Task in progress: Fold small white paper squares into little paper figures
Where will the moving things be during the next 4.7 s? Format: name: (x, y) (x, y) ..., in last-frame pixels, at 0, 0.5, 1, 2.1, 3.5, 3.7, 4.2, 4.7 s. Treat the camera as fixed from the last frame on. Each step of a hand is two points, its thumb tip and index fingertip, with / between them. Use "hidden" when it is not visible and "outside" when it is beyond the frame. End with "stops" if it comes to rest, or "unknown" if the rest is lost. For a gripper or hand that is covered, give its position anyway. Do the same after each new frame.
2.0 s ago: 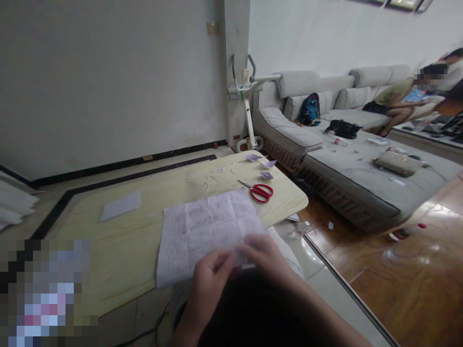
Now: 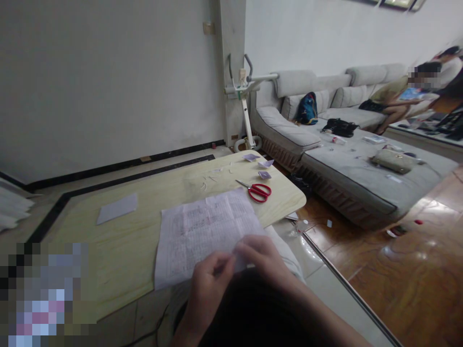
small folded white paper: (239, 257) (239, 260) (239, 261) (237, 260) (233, 256) (233, 257) (233, 255) (232, 249)
left hand: (234, 257)/(237, 265) (233, 259)/(237, 275) (233, 260)/(235, 278) (230, 261)/(228, 282) (227, 258)/(231, 264) (227, 256)/(229, 266) (231, 250)/(234, 254) (230, 250)/(232, 247)
right hand: (235, 246)/(240, 259) (238, 246)/(235, 260) (238, 249)/(240, 261) (238, 247)/(249, 260) (234, 249)/(241, 257) (236, 251)/(235, 253) (235, 251)/(232, 253) (231, 250)/(237, 249)

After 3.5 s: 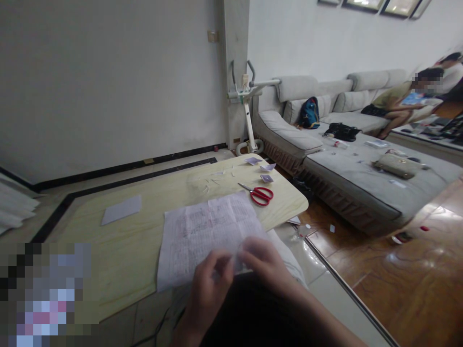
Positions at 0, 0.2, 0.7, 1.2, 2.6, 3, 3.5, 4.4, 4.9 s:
left hand: (230, 261)/(233, 267) (229, 258)/(231, 269) (233, 253)/(236, 257) (233, 253)/(234, 250) (230, 254)/(231, 260) (226, 254)/(226, 250) (230, 254)/(229, 255) (231, 257)/(233, 259) (227, 256)/(230, 268)
right hand: (237, 252)/(243, 260) (238, 253)/(238, 256) (237, 254)/(234, 256) (234, 253)/(239, 252) (237, 260)/(236, 255) (237, 273)/(229, 258) (237, 273)/(232, 269) (234, 262)/(237, 263) (232, 264)/(236, 272)

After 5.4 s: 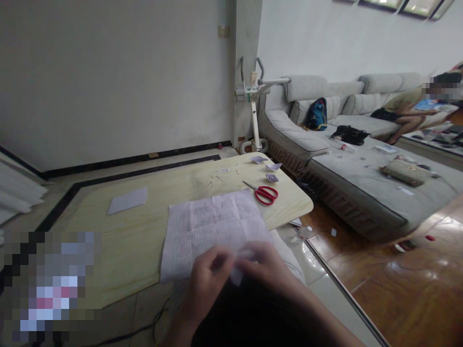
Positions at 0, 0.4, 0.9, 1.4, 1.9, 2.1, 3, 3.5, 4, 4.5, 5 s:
small folded white paper: (237, 268) (240, 270) (243, 270) (240, 263) (242, 256) (242, 256) (240, 262) (241, 261) (240, 258) (238, 254) (237, 254)
left hand: (232, 254)/(233, 264) (233, 253)/(233, 267) (236, 254)/(233, 273) (234, 250)/(235, 268) (239, 256)/(240, 274) (238, 256)/(238, 273) (238, 258)/(243, 265) (237, 258)/(236, 279) (236, 255)/(235, 275) (230, 249)/(232, 251) (231, 250)/(233, 259)
right hand: (236, 260)/(236, 263) (238, 254)/(234, 258) (243, 253)/(236, 260) (241, 255)/(237, 252) (243, 251)/(243, 250) (243, 253)/(241, 252) (241, 254)/(240, 261) (242, 254)/(253, 266) (243, 251)/(244, 264) (240, 270)/(236, 250) (240, 267)/(233, 258)

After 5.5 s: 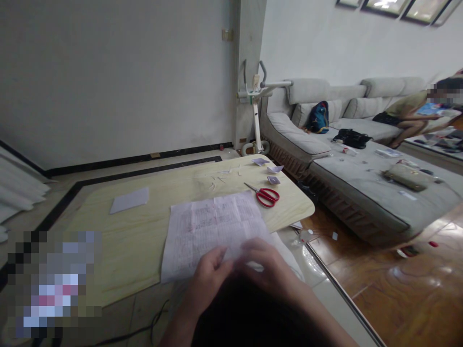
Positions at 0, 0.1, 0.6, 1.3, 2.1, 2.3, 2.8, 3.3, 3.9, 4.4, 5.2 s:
left hand: (236, 257)/(236, 259) (237, 258)/(235, 260) (236, 262)/(233, 269) (242, 261)/(242, 262) (236, 254)/(239, 266) (236, 254)/(236, 265) (238, 254)/(235, 266) (234, 253)/(233, 271) (232, 252)/(228, 276) (230, 254)/(225, 277) (230, 253)/(226, 249)
right hand: (240, 270)/(235, 269) (239, 272)/(235, 270) (241, 273)/(232, 267) (245, 259)/(244, 261) (242, 250)/(245, 259) (242, 248)/(249, 264) (241, 250)/(249, 267) (242, 259)/(251, 268) (242, 258)/(253, 271) (241, 255)/(251, 271) (244, 249)/(253, 265)

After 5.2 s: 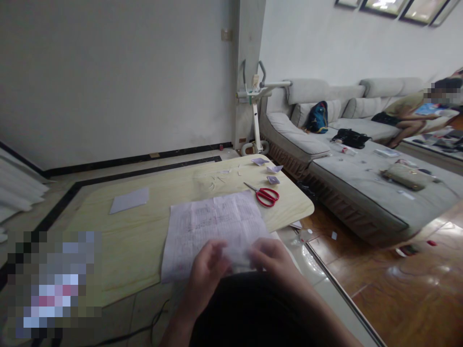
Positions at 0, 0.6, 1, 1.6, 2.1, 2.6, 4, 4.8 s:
left hand: (230, 252)/(226, 248) (238, 253)/(239, 264) (237, 265)/(242, 244) (231, 250)/(236, 249) (226, 252)/(227, 249) (236, 254)/(237, 249) (238, 252)/(240, 259) (234, 248)/(238, 268)
right hand: (244, 248)/(253, 265) (242, 254)/(248, 265) (248, 257)/(246, 256) (246, 260)/(236, 253) (243, 262)/(238, 259) (244, 264)/(237, 259) (240, 249)/(243, 260) (241, 246)/(244, 260)

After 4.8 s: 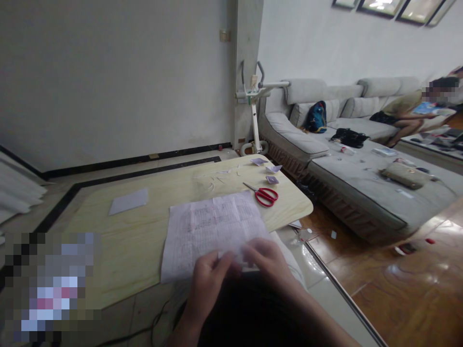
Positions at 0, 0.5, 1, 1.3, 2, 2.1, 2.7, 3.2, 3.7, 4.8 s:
small folded white paper: (232, 254) (234, 254) (237, 253) (238, 252) (240, 252) (239, 252) (236, 255) (236, 255) (240, 254) (245, 258)
left hand: (233, 248)/(237, 268) (234, 248)/(238, 272) (235, 251)/(238, 275) (236, 251)/(235, 278) (236, 251)/(237, 276) (235, 251)/(237, 275) (239, 256)/(238, 275) (238, 259)/(237, 276) (241, 256)/(240, 285) (243, 259)/(240, 284)
right hand: (240, 246)/(244, 260) (240, 248)/(245, 264) (238, 258)/(241, 268) (240, 258)/(243, 268) (240, 255)/(244, 266) (239, 254)/(243, 266) (239, 253)/(246, 271) (242, 254)/(251, 273) (242, 254)/(245, 267) (244, 250)/(253, 264)

